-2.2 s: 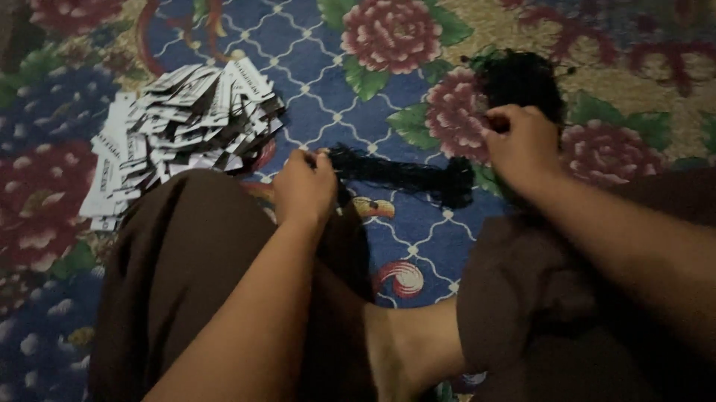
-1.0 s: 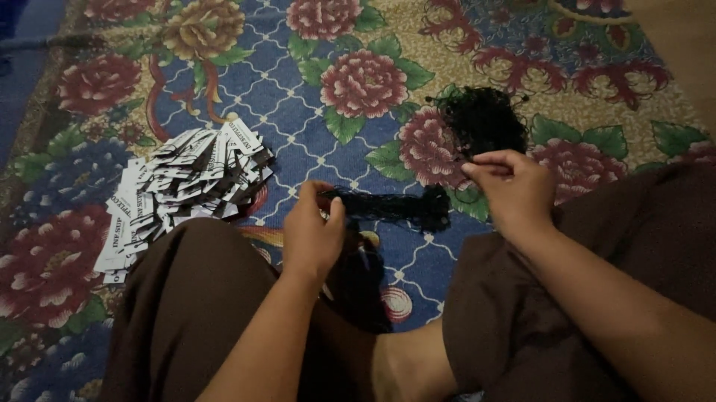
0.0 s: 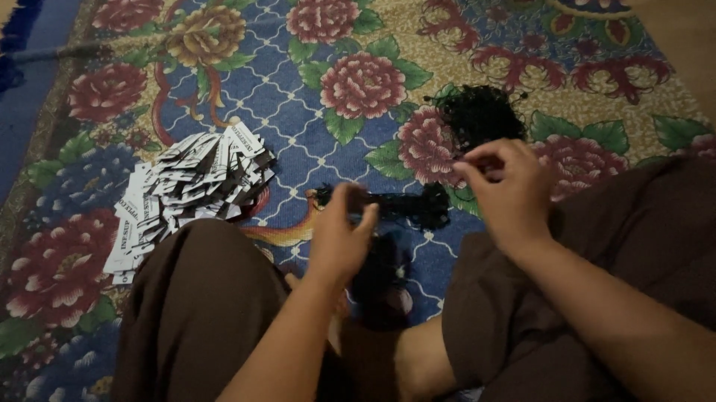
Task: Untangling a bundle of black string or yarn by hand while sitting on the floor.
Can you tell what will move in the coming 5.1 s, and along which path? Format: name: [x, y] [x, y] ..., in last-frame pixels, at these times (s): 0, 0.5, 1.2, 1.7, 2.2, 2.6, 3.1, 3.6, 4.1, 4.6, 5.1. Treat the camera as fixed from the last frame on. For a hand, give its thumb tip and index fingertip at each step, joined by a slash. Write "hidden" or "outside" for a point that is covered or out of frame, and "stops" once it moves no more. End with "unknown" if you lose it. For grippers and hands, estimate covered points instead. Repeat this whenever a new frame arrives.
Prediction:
thin black string: [459, 161] [437, 189] [434, 183] [384, 195] hidden hidden hidden hidden hidden hidden hidden
thin black string: hidden hidden hidden hidden [491, 169] [388, 231] [379, 197] [377, 192] [374, 193] hidden hidden
thin black string: hidden hidden hidden hidden hidden hidden hidden hidden hidden [459, 150] [475, 148]
left hand: [376, 211]/[366, 193] [443, 211]/[446, 205] [382, 179]/[392, 182] [315, 195]/[333, 209] [347, 210]/[357, 226] [383, 241]/[390, 240] [326, 208]/[332, 220] [312, 203]/[313, 200] [319, 199]/[312, 198] [309, 196]/[295, 194] [317, 203]/[302, 192]
right hand: [458, 168]/[471, 162] [427, 188]/[441, 186] [480, 171]/[483, 165] [451, 191]/[443, 189] [489, 189]/[491, 165] [397, 238]/[385, 221] [430, 196]/[430, 183] [444, 193]/[441, 186] [435, 191]/[444, 189] [460, 157]/[472, 150] [480, 152]/[487, 155]

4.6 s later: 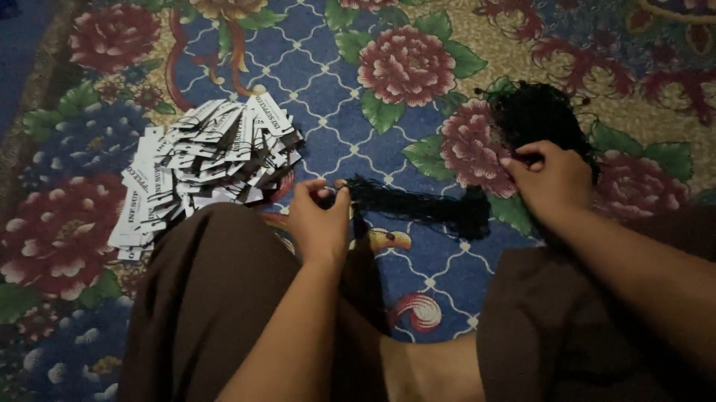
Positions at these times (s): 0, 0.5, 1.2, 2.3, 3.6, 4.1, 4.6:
thin black string: [509, 156] [531, 158] [512, 210] [441, 209] hidden hidden hidden
left hand: [341, 193]/[325, 188] [352, 204]/[337, 190] [514, 232]/[516, 224] [360, 209]/[367, 208] [345, 194]/[339, 195] [336, 188]/[328, 189] [331, 202]/[326, 195]
right hand: [510, 165]/[523, 158] [537, 164]/[543, 168] [525, 212]/[516, 203] [529, 215]/[524, 211] [507, 202]/[508, 194] [539, 180]/[550, 164] [544, 171]/[554, 169]

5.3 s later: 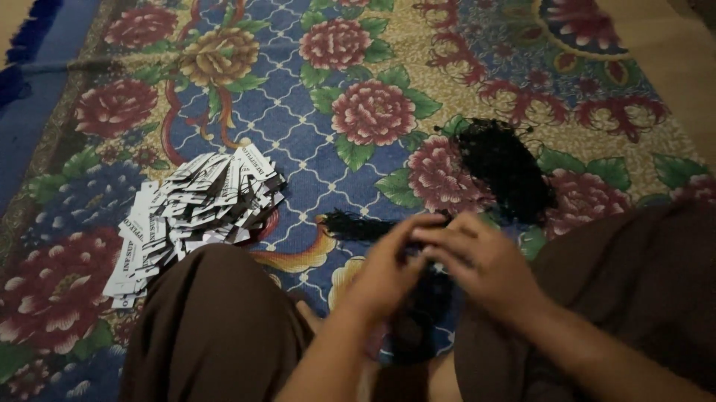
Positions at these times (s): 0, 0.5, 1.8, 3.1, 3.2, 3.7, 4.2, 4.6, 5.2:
thin black string: [423, 240] [432, 223] [388, 222] hidden hidden hidden hidden hidden hidden
thin black string: hidden hidden hidden hidden [491, 202] [484, 206] [451, 223] [428, 251] [450, 234]
left hand: [431, 259]/[443, 220] [407, 237]/[408, 234] [329, 225]/[322, 226] [318, 230]/[318, 227] [318, 231]/[318, 228] [314, 229]/[318, 225] [366, 231]/[360, 220] [430, 263]/[439, 251] [443, 236]/[447, 248]
right hand: [428, 254]/[416, 236] [460, 229]/[457, 217] [452, 230]/[456, 229] [518, 208]/[530, 203] [497, 208]/[497, 210] [492, 208]/[500, 212] [454, 230]/[458, 223] [427, 260]/[428, 252] [461, 234]/[455, 225]

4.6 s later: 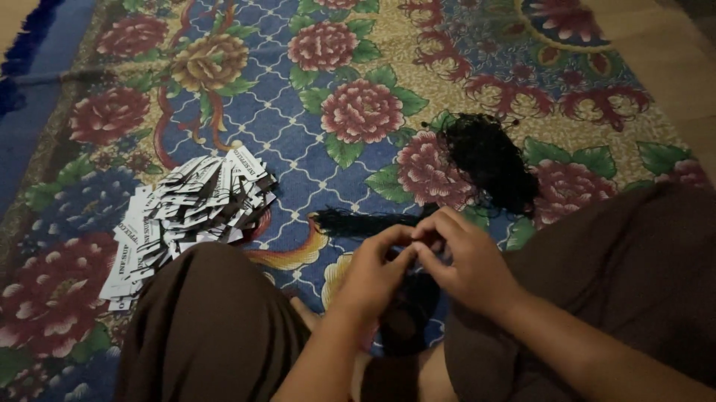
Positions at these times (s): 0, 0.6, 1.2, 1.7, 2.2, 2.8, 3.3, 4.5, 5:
thin black string: [415, 238] [436, 221] [418, 214] [383, 218] [381, 216] hidden hidden hidden hidden
thin black string: hidden hidden hidden hidden hidden [476, 188] [474, 188] [481, 192] [430, 217]
left hand: [419, 250]/[427, 238] [428, 223]/[434, 234] [374, 230]/[377, 244] [322, 221]/[320, 224] [322, 221]/[315, 223] [315, 212]/[310, 221] [315, 222]/[310, 227] [326, 235]/[322, 231] [375, 239]/[370, 222]
right hand: [413, 246]/[414, 238] [447, 221]/[441, 213] [469, 212]/[468, 206] [454, 219]/[452, 216] [446, 221]/[446, 217] [480, 194]/[489, 187] [480, 191]/[486, 196] [488, 194]/[504, 200] [432, 217]/[443, 216]

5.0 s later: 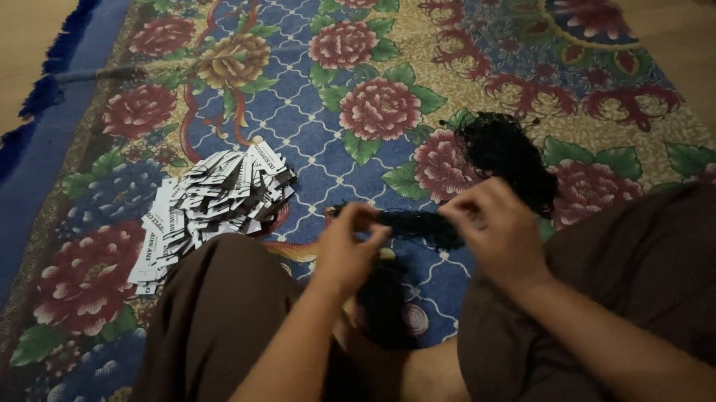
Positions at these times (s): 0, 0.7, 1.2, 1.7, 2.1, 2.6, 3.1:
thin black string: [441, 210] [422, 211] [396, 205] [388, 213] [386, 205] hidden hidden
thin black string: hidden hidden hidden hidden hidden [477, 179] [414, 224]
left hand: [385, 233]/[380, 216] [396, 219]/[403, 221] [329, 216]/[329, 221] [328, 218]/[321, 225] [330, 210]/[322, 218] [320, 201]/[317, 218] [383, 240]/[386, 214]
right hand: [443, 210]/[454, 209] [450, 207]/[459, 205] [468, 199]/[470, 200] [459, 215]/[455, 213] [448, 206]/[459, 209] [482, 184]/[489, 183] [419, 232]/[418, 223]

